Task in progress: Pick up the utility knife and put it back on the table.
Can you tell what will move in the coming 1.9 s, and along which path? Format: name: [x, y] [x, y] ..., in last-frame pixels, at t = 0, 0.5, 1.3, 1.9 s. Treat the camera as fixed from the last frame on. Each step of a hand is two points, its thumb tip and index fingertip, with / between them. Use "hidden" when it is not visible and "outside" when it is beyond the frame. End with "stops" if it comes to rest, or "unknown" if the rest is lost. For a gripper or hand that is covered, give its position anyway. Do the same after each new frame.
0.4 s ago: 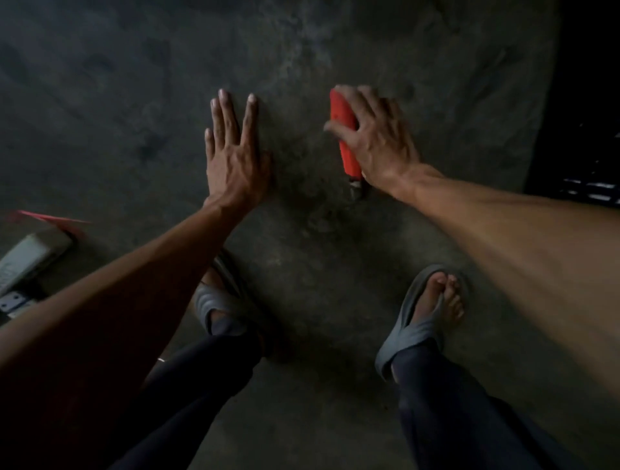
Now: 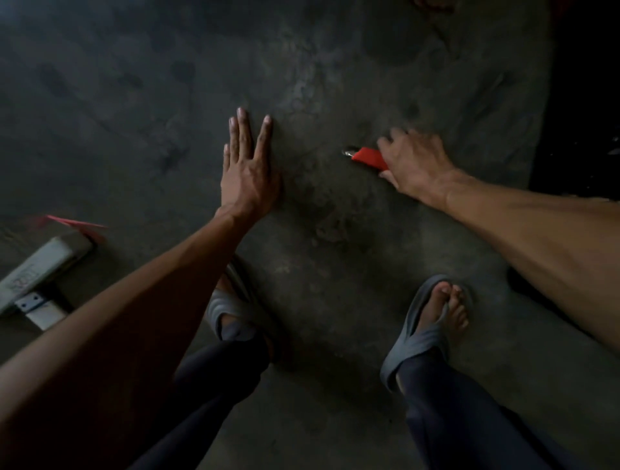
red utility knife: [376, 159] [603, 56] hidden hidden
left hand: [275, 171]/[262, 117] [5, 266]/outside unknown
right hand: [384, 172]/[390, 145] outside unknown

